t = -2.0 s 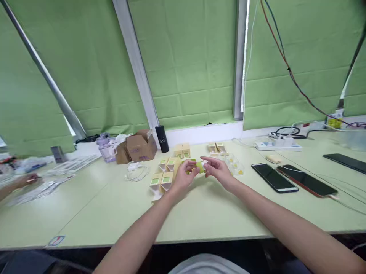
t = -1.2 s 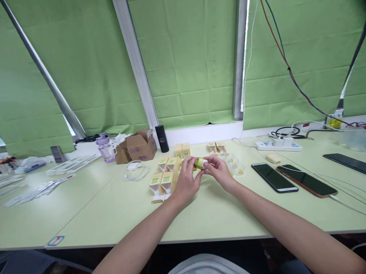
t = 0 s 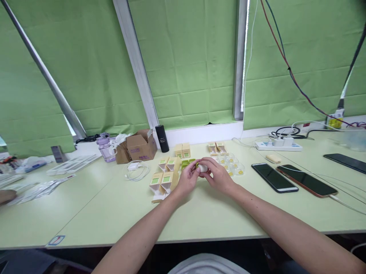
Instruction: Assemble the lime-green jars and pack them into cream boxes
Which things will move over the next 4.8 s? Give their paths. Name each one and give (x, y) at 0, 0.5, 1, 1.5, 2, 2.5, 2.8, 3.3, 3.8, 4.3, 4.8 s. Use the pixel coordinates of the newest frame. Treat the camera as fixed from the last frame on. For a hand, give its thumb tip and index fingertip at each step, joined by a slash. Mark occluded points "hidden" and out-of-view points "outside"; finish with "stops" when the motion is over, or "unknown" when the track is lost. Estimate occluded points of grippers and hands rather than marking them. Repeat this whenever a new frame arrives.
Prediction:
left hand: (201, 168)/(202, 160) (201, 168)/(202, 160) (201, 167)/(202, 160) (200, 166)/(201, 159) (203, 169)/(202, 161) (203, 169)/(202, 160) (204, 171)/(201, 159) (195, 167)/(193, 158) (195, 170)/(198, 157) (197, 172)/(205, 165) (200, 173)/(202, 159)
right hand: (203, 171)/(197, 164) (203, 171)/(196, 166) (202, 171)/(196, 166) (202, 171)/(196, 164) (204, 173)/(197, 165) (204, 173)/(197, 163) (205, 171)/(200, 162) (204, 167)/(205, 159) (206, 160)/(205, 159) (205, 159)/(206, 169) (206, 171)/(204, 169)

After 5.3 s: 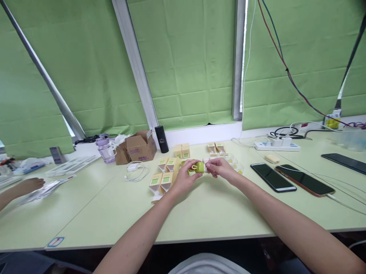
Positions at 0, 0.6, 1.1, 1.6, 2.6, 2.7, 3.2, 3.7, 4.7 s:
lime-green lid with white insert and yellow loop: (200, 167) (191, 159) (188, 158) (186, 156) (188, 157) (188, 158) (192, 160) (196, 163) (199, 165)
small clear jar: hidden (229, 172) (216, 176) (209, 167) (208, 161) (207, 162) (204, 163) (204, 166) (203, 169)
left hand: (202, 174)/(201, 162) (194, 165)/(191, 156) (192, 163)/(187, 156) (190, 161)/(187, 156) (190, 160)/(189, 157) (191, 160)/(190, 157) (196, 166)/(192, 155) (198, 169)/(195, 156) (200, 171)/(197, 157)
right hand: (204, 164)/(207, 170) (234, 174)/(230, 172) (221, 180)/(215, 175) (213, 173)/(208, 163) (207, 165)/(209, 153) (208, 168)/(206, 155) (203, 167)/(207, 156) (205, 163)/(207, 157) (204, 167)/(204, 159)

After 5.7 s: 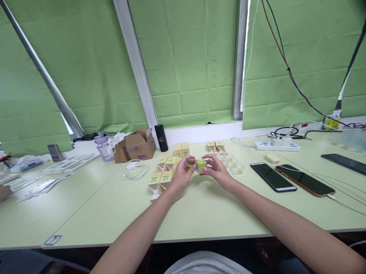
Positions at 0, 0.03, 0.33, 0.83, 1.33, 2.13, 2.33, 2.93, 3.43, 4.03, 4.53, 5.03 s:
lime-green lid with white insert and yellow loop: (201, 164) (201, 164) (201, 164) (201, 164) (203, 163) (204, 160) (204, 159) (205, 160) (201, 165) (199, 171) (201, 177) (203, 178)
small clear jar: (201, 168) (201, 168) (202, 168) (202, 168) (204, 166) (208, 160) (208, 158) (208, 161) (202, 168) (200, 177) (202, 183) (203, 184)
left hand: (198, 165)/(195, 159) (198, 165)/(195, 159) (202, 172)/(198, 160) (202, 169)/(198, 159) (201, 171)/(199, 161) (196, 166)/(198, 160) (196, 165)/(197, 161) (200, 166)/(198, 160) (204, 172)/(199, 160) (201, 180)/(202, 168) (204, 186)/(205, 176) (204, 177)/(205, 170)
right hand: (203, 168)/(204, 159) (203, 168)/(204, 159) (203, 167)/(204, 160) (204, 165)/(204, 160) (202, 168)/(202, 160) (211, 158)/(210, 157) (212, 157)/(210, 157) (209, 163)/(210, 154) (200, 172)/(204, 156) (222, 156)/(214, 152) (208, 153)/(213, 157) (209, 151)/(208, 154)

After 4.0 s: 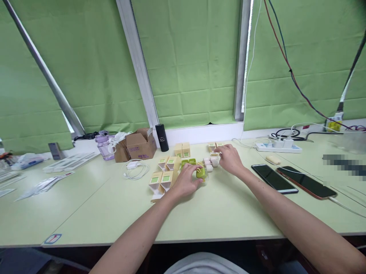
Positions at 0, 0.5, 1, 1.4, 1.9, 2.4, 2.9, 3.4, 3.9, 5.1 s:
lime-green lid with white insert and yellow loop: (200, 172) (202, 178) (204, 178) (205, 182) stops
small clear jar: (201, 177) (203, 183) (204, 184) stops
cream box with green label: (212, 147) (211, 148) (210, 146) (201, 147) (187, 152) (184, 150) (194, 160) (203, 168) (205, 170) (197, 159)
left hand: (202, 180)/(203, 169) (205, 187)/(206, 176) (205, 178)/(205, 170) (191, 158)/(195, 160) (183, 153)/(189, 157) (187, 157)/(185, 152) (198, 168)/(189, 154) (188, 169)/(195, 162) (190, 170)/(196, 165) (191, 159)/(187, 155)
right hand: (223, 157)/(215, 152) (208, 153)/(213, 157) (210, 151)/(209, 154) (205, 156)/(201, 155) (202, 178)/(199, 183) (207, 174)/(200, 174) (212, 166)/(206, 157) (213, 166)/(207, 157) (212, 167)/(207, 158) (208, 170)/(203, 156)

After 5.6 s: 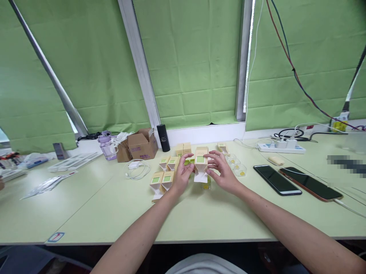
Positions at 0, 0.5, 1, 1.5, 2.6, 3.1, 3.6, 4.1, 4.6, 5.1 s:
left hand: (194, 163)/(193, 156) (200, 169)/(197, 158) (201, 167)/(197, 159) (201, 167)/(197, 160) (201, 168)/(198, 160) (201, 168)/(199, 161) (200, 170)/(200, 157) (206, 177)/(200, 155) (202, 171)/(198, 157) (201, 169)/(196, 158)

